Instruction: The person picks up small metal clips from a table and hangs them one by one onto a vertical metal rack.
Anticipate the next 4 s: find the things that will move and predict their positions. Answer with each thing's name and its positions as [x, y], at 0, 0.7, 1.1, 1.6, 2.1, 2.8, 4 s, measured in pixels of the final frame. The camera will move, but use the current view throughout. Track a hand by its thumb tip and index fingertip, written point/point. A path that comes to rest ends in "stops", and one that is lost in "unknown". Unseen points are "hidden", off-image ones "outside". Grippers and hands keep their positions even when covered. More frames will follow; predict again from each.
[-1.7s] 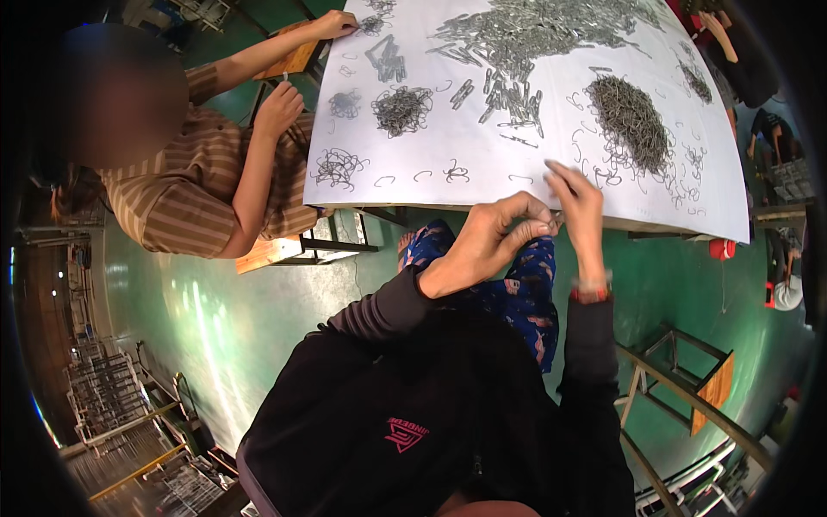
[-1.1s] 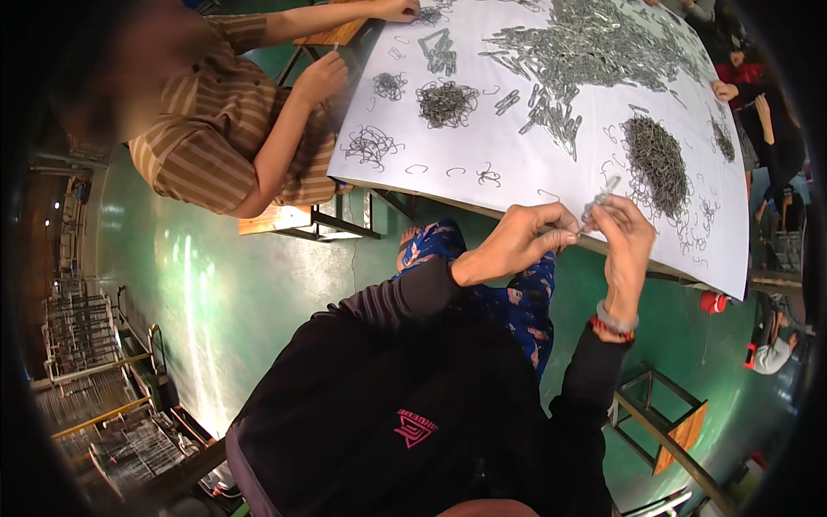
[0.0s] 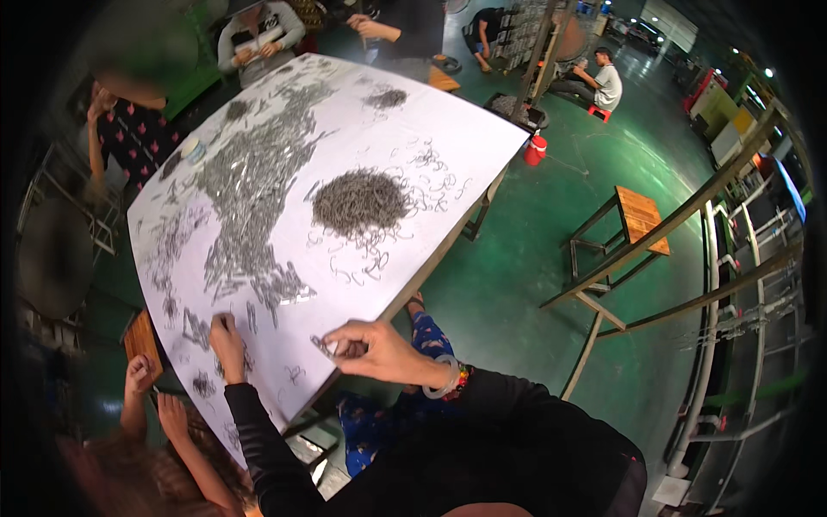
chain of metal clips and hooks: [323, 346] [362, 327] [434, 297] [725, 276] [793, 272] hidden hidden
left hand: [229, 315]/[229, 315] [343, 320]/[341, 306] [426, 297]/[427, 279] [416, 307]/[419, 297] [370, 351]/[369, 348] [375, 351]/[376, 347] [290, 373]/[289, 371]
right hand: [342, 361]/[327, 346] [375, 341]/[366, 323] [449, 309]/[465, 296] [747, 263]/[747, 244] unknown

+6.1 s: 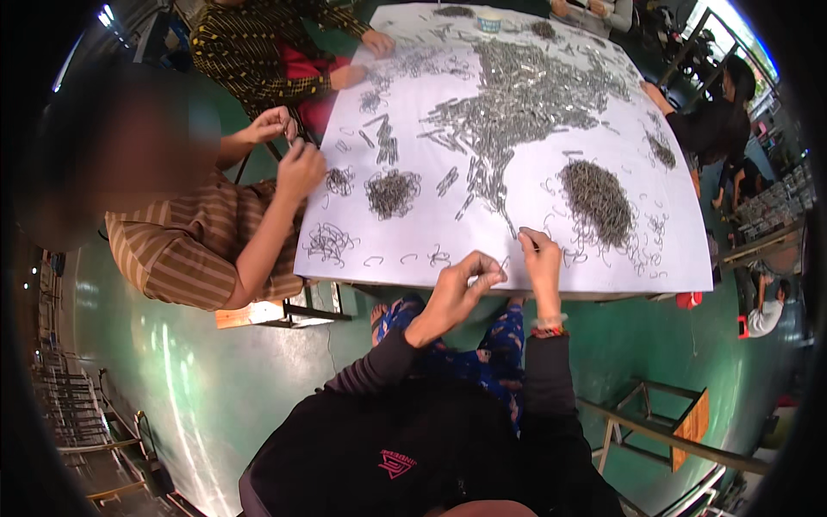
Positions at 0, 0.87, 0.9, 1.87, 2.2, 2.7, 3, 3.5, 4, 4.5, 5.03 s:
chain of metal clips and hooks: [503, 266] [547, 263] [545, 266] [543, 284] [538, 291] [538, 298] [545, 303] [526, 310] stops
left hand: [498, 276]/[494, 274] [517, 289]/[513, 281] [516, 291]/[513, 282] [417, 186]/[416, 183] [419, 187]/[419, 183] [402, 155]/[399, 156] [421, 155]/[415, 154] [525, 297]/[524, 297] [523, 301]/[522, 298] [520, 301]/[521, 298] [514, 310]/[514, 309]
right hand: [521, 236]/[523, 232] [545, 263]/[552, 260] [545, 264]/[552, 261] [538, 288]/[544, 288] [535, 295]/[541, 293] [535, 301]/[541, 299] [543, 305]/[550, 304] [519, 314]/[526, 311] [511, 319]/[518, 316] [510, 319]/[518, 318] [527, 316]/[528, 308]

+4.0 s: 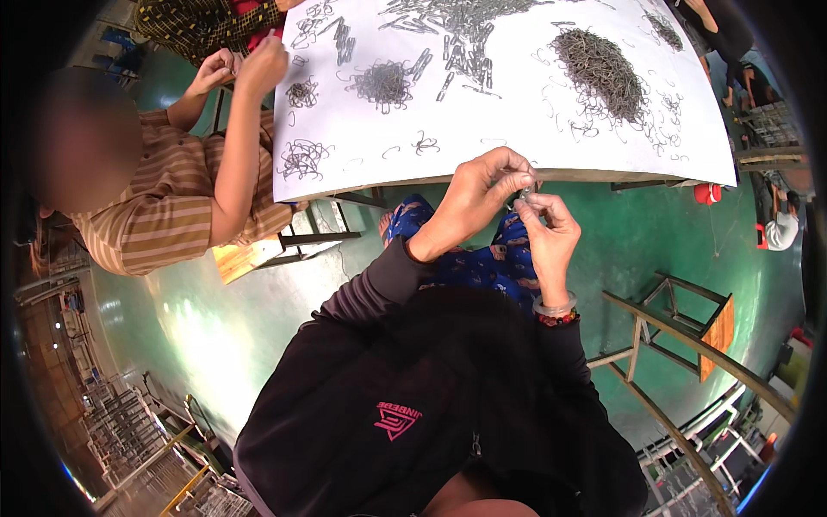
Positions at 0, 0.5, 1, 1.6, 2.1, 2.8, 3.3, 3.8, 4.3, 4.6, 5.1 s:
chain of metal clips and hooks: [525, 193] [524, 192] [528, 193] [520, 193] [545, 162] [559, 167] [550, 174] [542, 195] [518, 203] [508, 201] [520, 183]
left hand: [528, 177]/[527, 174] [524, 177]/[526, 175] [519, 188]/[519, 188] [515, 198]/[514, 194] [532, 180]/[527, 172] [405, 93]/[394, 95] [368, 78]/[366, 78] [382, 61]/[378, 57] [438, 93]/[441, 94] [510, 184]/[512, 180] [516, 189]/[514, 185]
right hand: [519, 202]/[527, 199] [518, 202]/[527, 200] [537, 197]/[537, 188] [496, 105]/[492, 104] [547, 152]/[554, 139] [557, 165]/[562, 158] [552, 177]/[558, 169] [542, 199]/[552, 190] [520, 207]/[530, 196] [511, 205]/[519, 195] [528, 104]/[523, 111]

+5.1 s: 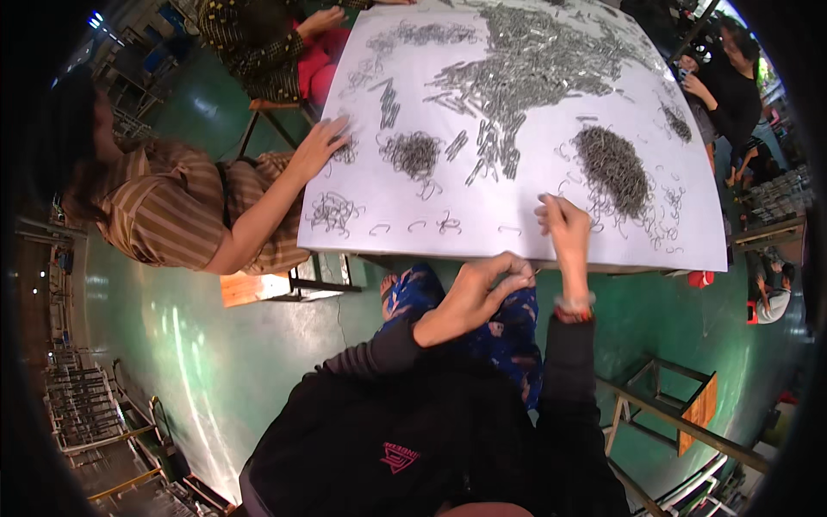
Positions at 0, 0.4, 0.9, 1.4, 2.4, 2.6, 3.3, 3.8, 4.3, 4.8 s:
chain of metal clips and hooks: [531, 275] [515, 273] [527, 262] [549, 244] [532, 269] [532, 264] [526, 278] [545, 247] [543, 274] [545, 284]
left hand: [527, 281]/[525, 276] [510, 271]/[509, 269] [523, 267]/[522, 265] [531, 259]/[528, 252] [529, 257]/[525, 250] [533, 262]/[529, 255] [525, 279]/[528, 271] [524, 269]/[526, 262] [442, 189]/[444, 182] [445, 201]/[446, 196]
right hand: [547, 199]/[541, 204] [513, 173]/[518, 168] [534, 193]/[533, 184] [552, 241]/[561, 228] [532, 274]/[539, 265] [524, 279]/[531, 270] [513, 202]/[517, 199] [545, 245]/[552, 232] [545, 277]/[554, 266] [546, 287]/[555, 277]

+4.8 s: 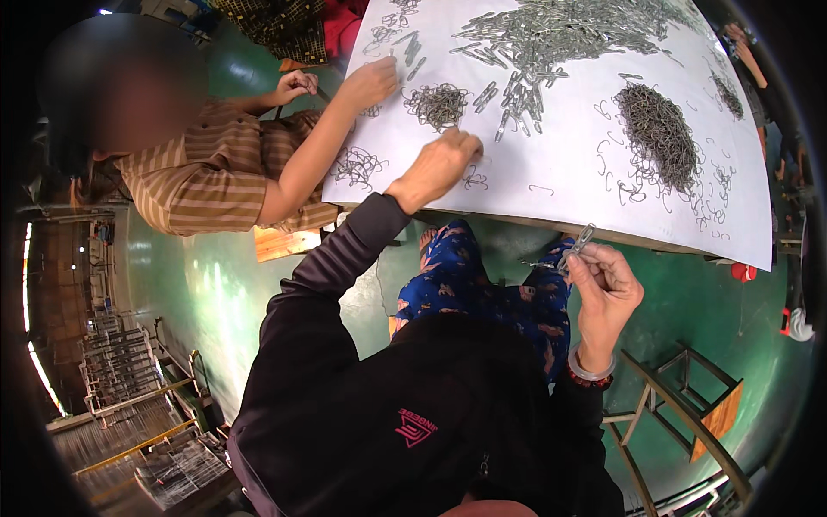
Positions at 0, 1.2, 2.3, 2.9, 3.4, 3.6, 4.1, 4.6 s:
chain of metal clips and hooks: [570, 253] [549, 236] [562, 235] [562, 230] [567, 223] [551, 230] [543, 225] [558, 216]
left hand: [471, 156]/[472, 150] [498, 97]/[496, 92] [551, 238]/[549, 231] [545, 242]/[543, 231] [545, 241]/[546, 229] [529, 244]/[527, 216] [450, 142]/[444, 140] [554, 208]/[550, 201]
right hand: [570, 257]/[581, 245] [559, 231]/[567, 222] [544, 133]/[546, 132] [571, 199]/[575, 189] [576, 217]/[582, 208] [558, 227]/[567, 220] [545, 227]/[551, 221] [553, 226]/[560, 216]

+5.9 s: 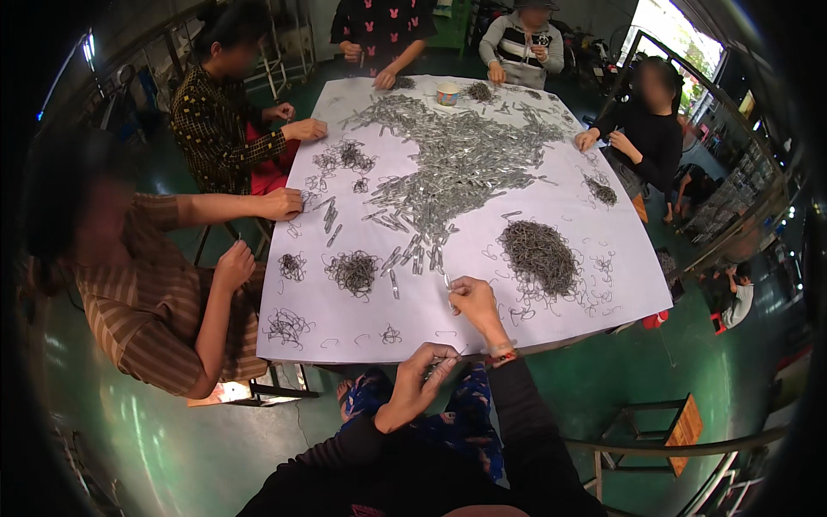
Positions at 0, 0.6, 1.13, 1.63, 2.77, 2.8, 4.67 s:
chain of metal clips and hooks: [446, 362] [496, 357] [485, 364] [465, 377] [636, 476] [663, 469] hidden
left hand: [454, 362]/[455, 356] [477, 375]/[476, 364] [364, 291]/[358, 289] [430, 329]/[429, 326] [592, 413]/[608, 399] [586, 415]/[600, 403] [479, 389]/[474, 384]
right hand: [454, 297]/[455, 286] [506, 341]/[512, 331] [496, 349]/[502, 339] [476, 365]/[482, 347] [668, 443]/[682, 441] [686, 449]/[699, 446] unknown

